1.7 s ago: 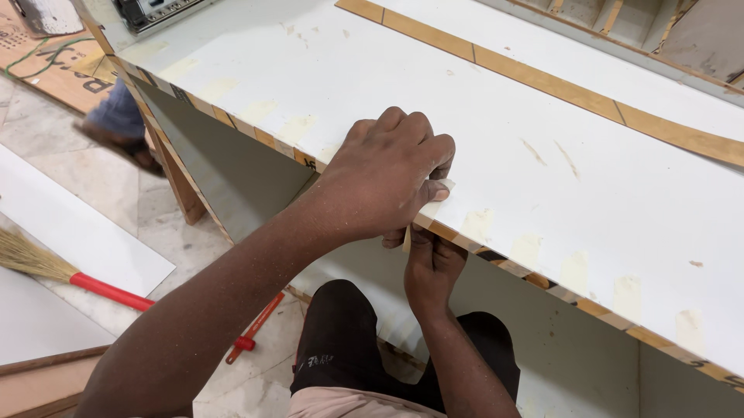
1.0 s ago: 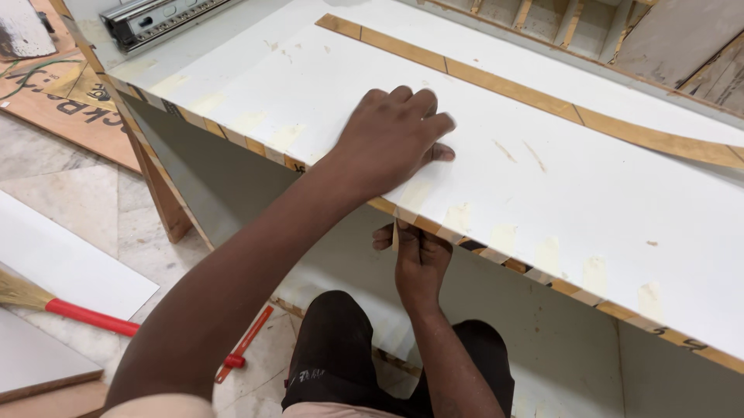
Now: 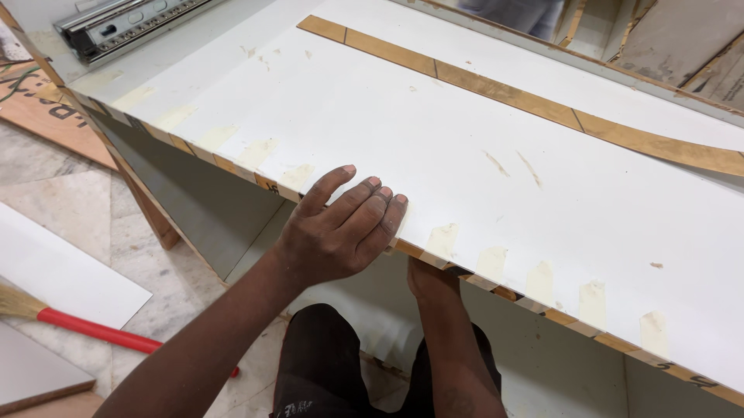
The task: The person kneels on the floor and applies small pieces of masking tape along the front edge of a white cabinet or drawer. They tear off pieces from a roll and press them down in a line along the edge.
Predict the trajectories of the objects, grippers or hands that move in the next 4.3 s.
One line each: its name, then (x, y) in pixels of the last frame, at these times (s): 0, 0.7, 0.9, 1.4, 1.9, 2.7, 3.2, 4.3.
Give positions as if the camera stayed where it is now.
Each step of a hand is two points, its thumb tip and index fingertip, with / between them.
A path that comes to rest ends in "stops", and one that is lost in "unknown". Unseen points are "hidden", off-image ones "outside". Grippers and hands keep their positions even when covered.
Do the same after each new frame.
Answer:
roll of masking tape: hidden (408, 266) (397, 273) (338, 288) (341, 279) (339, 253) (334, 247) (361, 234)
left hand: (391, 210)/(398, 198) (392, 207)/(401, 197) (377, 259)/(374, 233) (338, 299)/(326, 273) (352, 228)/(342, 230) (367, 189)/(357, 188) (361, 183)/(356, 183) (375, 201)/(369, 181)
right hand: (413, 225)/(421, 215) (417, 251)/(411, 236) (395, 268)/(394, 233) (339, 318)/(339, 264) (341, 279)/(351, 240) (350, 239)/(347, 241) (346, 235)/(344, 236) (370, 225)/(367, 215)

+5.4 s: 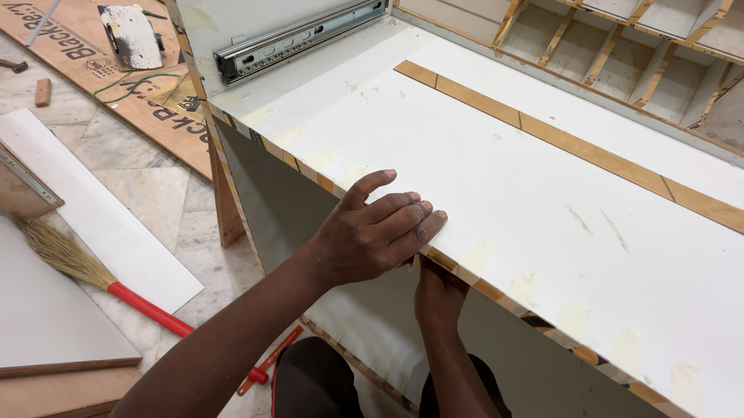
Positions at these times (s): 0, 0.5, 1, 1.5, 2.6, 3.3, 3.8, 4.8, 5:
roll of masking tape: hidden hidden (400, 326) outside (681, 404) outside outside outside outside
left hand: (424, 225)/(440, 216) (428, 219)/(435, 214) (426, 217)/(428, 213) (372, 262)/(356, 208) (357, 226)/(337, 179) (377, 238)/(365, 203) (548, 362)/(564, 323) outside outside
right hand: (428, 252)/(432, 245) (449, 250)/(454, 239) (412, 311)/(413, 292) (588, 388)/(620, 375) (631, 363)/(643, 344) (636, 382)/(652, 365) outside outside outside

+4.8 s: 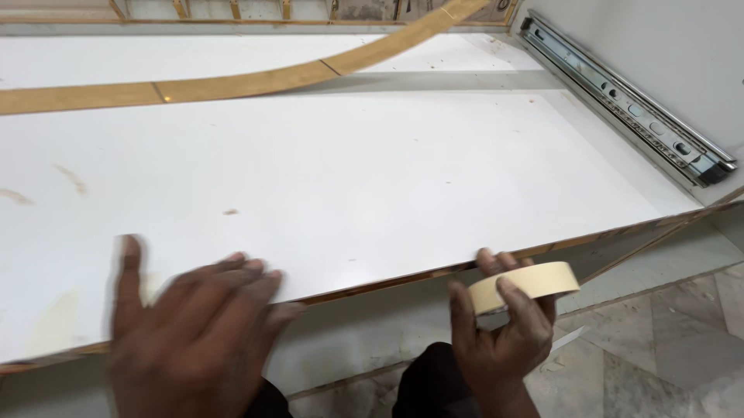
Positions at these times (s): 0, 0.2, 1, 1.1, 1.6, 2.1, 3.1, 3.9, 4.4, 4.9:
roll of masking tape: (523, 288) (639, 290) (473, 322) (463, 319) (459, 314) (458, 315) (467, 360) (461, 358) (454, 351) (466, 359)
left hand: (286, 311)/(269, 288) (264, 333)/(247, 303) (373, 313)/(391, 278) (429, 300)/(439, 274) (457, 276)/(458, 268) (455, 280)/(459, 266) (481, 298)/(471, 288) (458, 255)/(443, 230) (438, 228)/(431, 176) (431, 321)/(454, 240)
right hand: (462, 284)/(502, 282) (566, 287)/(620, 294) (468, 345)/(468, 320) (459, 336)/(460, 313) (454, 312)/(457, 289) (466, 326)/(456, 303) (462, 335)/(435, 323) (478, 319)/(457, 313) (470, 314)/(450, 309) (476, 311)/(456, 311)

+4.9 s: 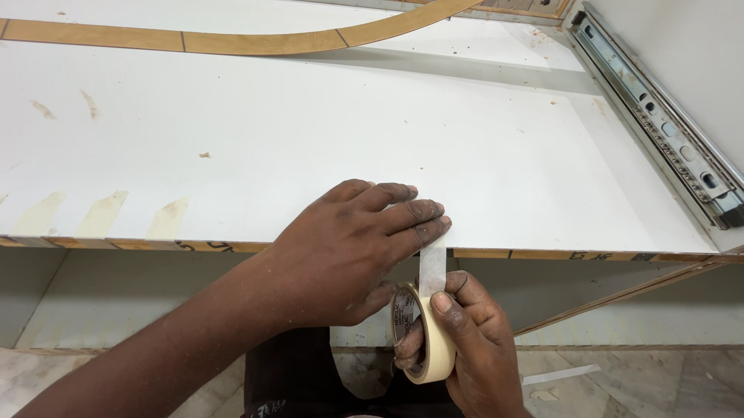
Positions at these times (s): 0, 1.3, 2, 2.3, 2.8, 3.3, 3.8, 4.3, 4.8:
roll of masking tape: (423, 334) (418, 325) (415, 299) hidden hidden hidden (410, 290) (433, 339) (399, 333)
left hand: (399, 291)/(437, 220) (413, 263)/(412, 251) (409, 259)/(413, 248) (408, 258)/(411, 251) (418, 252)/(437, 234) (421, 237)/(423, 226) (426, 231)/(427, 220) (432, 359)/(422, 321) (393, 327)/(393, 315)
right hand: (444, 293)/(428, 290) (431, 280)/(419, 287) (424, 270)/(413, 262) (422, 267)/(417, 259) (457, 253)/(457, 239) (435, 244)/(437, 232) (429, 263)/(425, 243) (427, 363)/(438, 315) (401, 343)/(420, 296)

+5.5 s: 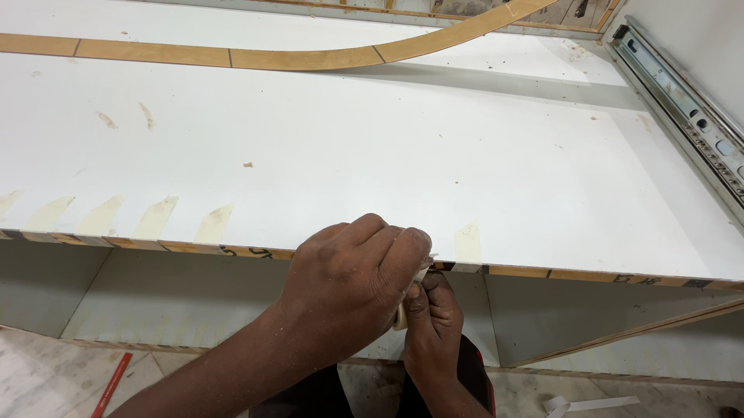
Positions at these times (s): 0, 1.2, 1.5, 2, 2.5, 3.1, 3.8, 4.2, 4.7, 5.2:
roll of masking tape: (403, 308) hidden hidden hidden hidden hidden (387, 326) (371, 300) (368, 292) hidden
left hand: (415, 257)/(410, 253) (419, 230)/(411, 219) (429, 235)/(404, 193) (438, 275)/(436, 239) (416, 251)/(425, 230) (426, 239)/(426, 229) (383, 316)/(374, 309) (380, 247)/(373, 241) (391, 230)/(370, 232) (392, 231)/(381, 216)
right hand: (416, 291)/(402, 293) (409, 275)/(405, 268) (411, 258)/(405, 253) (419, 262)/(420, 248) (419, 271)/(413, 262) (420, 251)/(417, 234) (395, 332)/(420, 287) (386, 286)/(377, 286) (385, 275)/(374, 272) (393, 265)/(398, 251)

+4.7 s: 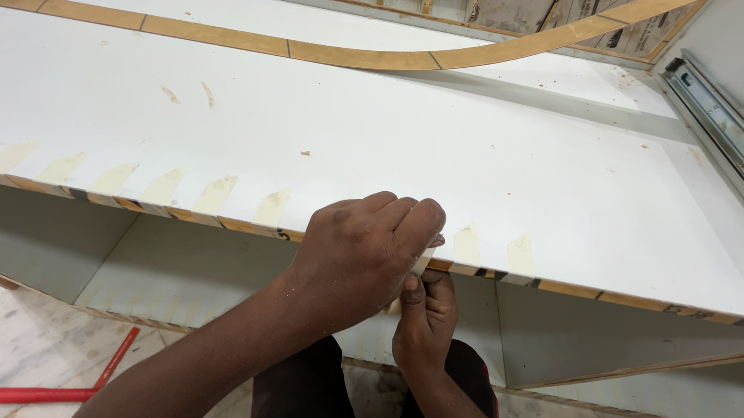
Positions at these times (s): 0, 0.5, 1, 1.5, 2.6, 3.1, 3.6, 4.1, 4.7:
roll of masking tape: (400, 297) hidden hidden hidden (362, 312) (360, 292) (355, 285) hidden hidden
left hand: (438, 238)/(416, 237) (435, 239)/(424, 221) (452, 200)/(468, 146) (409, 250)/(420, 233) (361, 320)/(351, 306) (362, 242)/(360, 240) (364, 236)/(358, 232) (369, 233)/(363, 225) (388, 213)/(400, 166)
right hand: (414, 282)/(402, 277) (417, 272)/(423, 258) (422, 254)/(440, 238) (419, 254)/(428, 240) (363, 349)/(385, 293) (375, 296)/(382, 269) (371, 284)/(367, 271) (384, 272)/(387, 261) (386, 240)/(390, 228)

